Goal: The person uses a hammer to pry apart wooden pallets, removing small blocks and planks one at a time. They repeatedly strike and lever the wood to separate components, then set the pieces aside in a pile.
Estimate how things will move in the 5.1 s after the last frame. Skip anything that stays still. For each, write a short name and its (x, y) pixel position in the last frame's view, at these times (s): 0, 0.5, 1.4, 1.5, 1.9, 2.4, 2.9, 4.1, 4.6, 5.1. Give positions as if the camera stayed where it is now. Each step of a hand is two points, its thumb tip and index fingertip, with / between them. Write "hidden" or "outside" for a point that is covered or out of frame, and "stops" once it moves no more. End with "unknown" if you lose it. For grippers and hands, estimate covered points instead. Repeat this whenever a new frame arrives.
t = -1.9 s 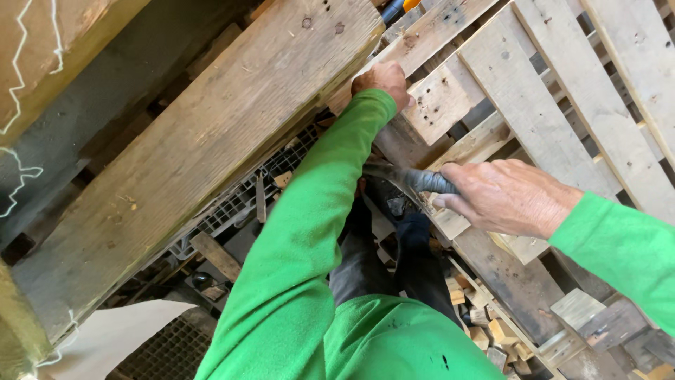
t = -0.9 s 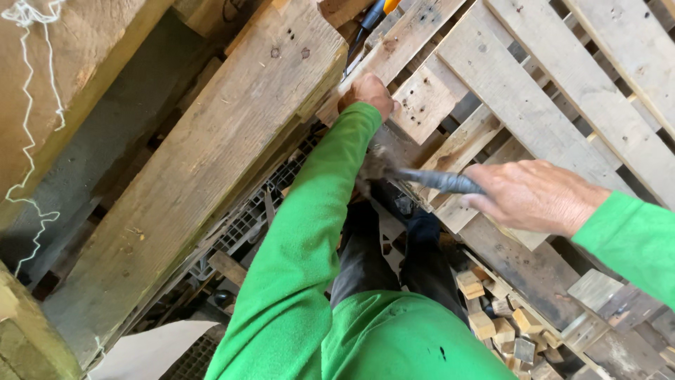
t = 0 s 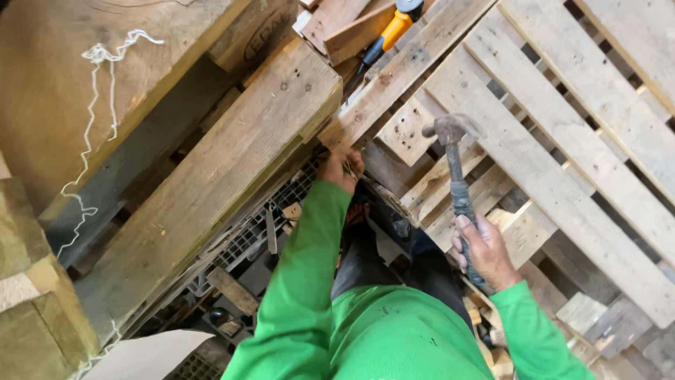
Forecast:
claw hammer with gray wrapped handle: (459, 190) (460, 175) (460, 175) (463, 177) (468, 155) (475, 152) (474, 181) (645, 128) (669, 49) (630, 124)
small bunch of nails: (349, 167) (368, 163) (376, 119) (380, 124) (380, 125) (364, 134) (370, 136) hidden hidden hidden
left hand: (352, 141)/(359, 139) (354, 140)/(360, 133) (391, 109)/(383, 109) (392, 116)/(385, 115) (395, 119)/(391, 119) (382, 127)/(370, 113) (387, 130)/(383, 130) (332, 123)/(326, 124) (331, 120)/(325, 116) (330, 122)/(324, 123)
right hand: (459, 223)/(452, 228) (467, 206)/(470, 214) (460, 205)/(465, 213) (464, 206)/(469, 214) (473, 194)/(469, 198) (482, 188)/(483, 200) (474, 210)/(477, 223) (491, 148)/(486, 152) (617, 138)/(583, 135) (548, 147)/(534, 132)

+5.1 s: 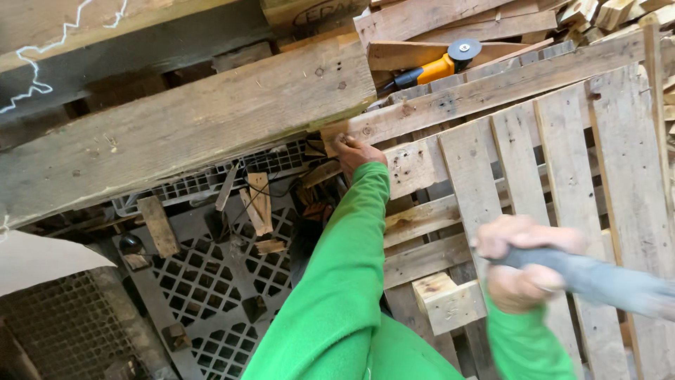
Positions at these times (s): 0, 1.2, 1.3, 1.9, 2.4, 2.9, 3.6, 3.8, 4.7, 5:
claw hammer with gray wrapped handle: (596, 280) (450, 237) (530, 266) (586, 355) (633, 360) (420, 258) (385, 293) (396, 351) outside outside
small bunch of nails: hidden (373, 157) (370, 143) hidden hidden hidden hidden hidden hidden hidden
left hand: (342, 130)/(336, 128) (392, 164)/(401, 149) (380, 140)/(385, 121) (369, 126)/(370, 122) (371, 125)/(372, 124) (366, 129)/(356, 121) (348, 144)/(340, 155) (309, 197)/(309, 199) outside outside
right hand: (522, 263)/(516, 241) (443, 273)/(435, 280) (480, 303)/(468, 291) (497, 309)/(476, 292) (539, 307)/(512, 292) (404, 275)/(405, 276) (361, 320)/(359, 312) (371, 362)/(362, 362) outside outside

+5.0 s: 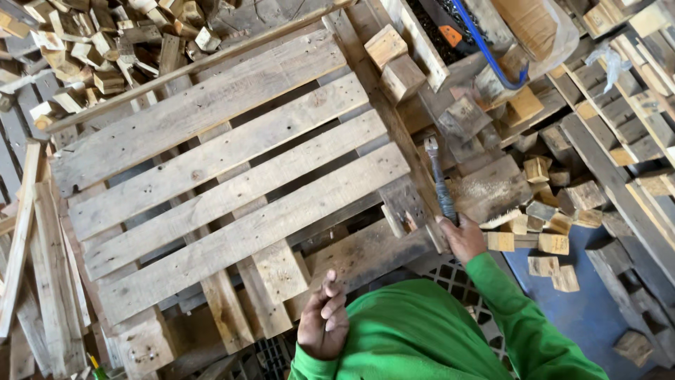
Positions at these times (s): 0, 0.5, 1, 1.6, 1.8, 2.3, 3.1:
claw hammer with gray wrapped handle: (442, 190) (425, 180) (409, 180) (426, 180) (425, 180) (346, 185) (280, 213)
left hand: (323, 289)/(332, 274) (314, 255)/(317, 250) (239, 238)/(248, 250) (234, 233)/(248, 237) (232, 233)/(241, 237) (239, 230)/(254, 245) (252, 236)/(241, 230)
right hand: (436, 218)/(442, 227) (422, 203)/(437, 191) (345, 189)/(343, 168) (423, 203)/(439, 197) (426, 202)/(440, 193) (358, 213)/(363, 218) (298, 234)/(312, 235)

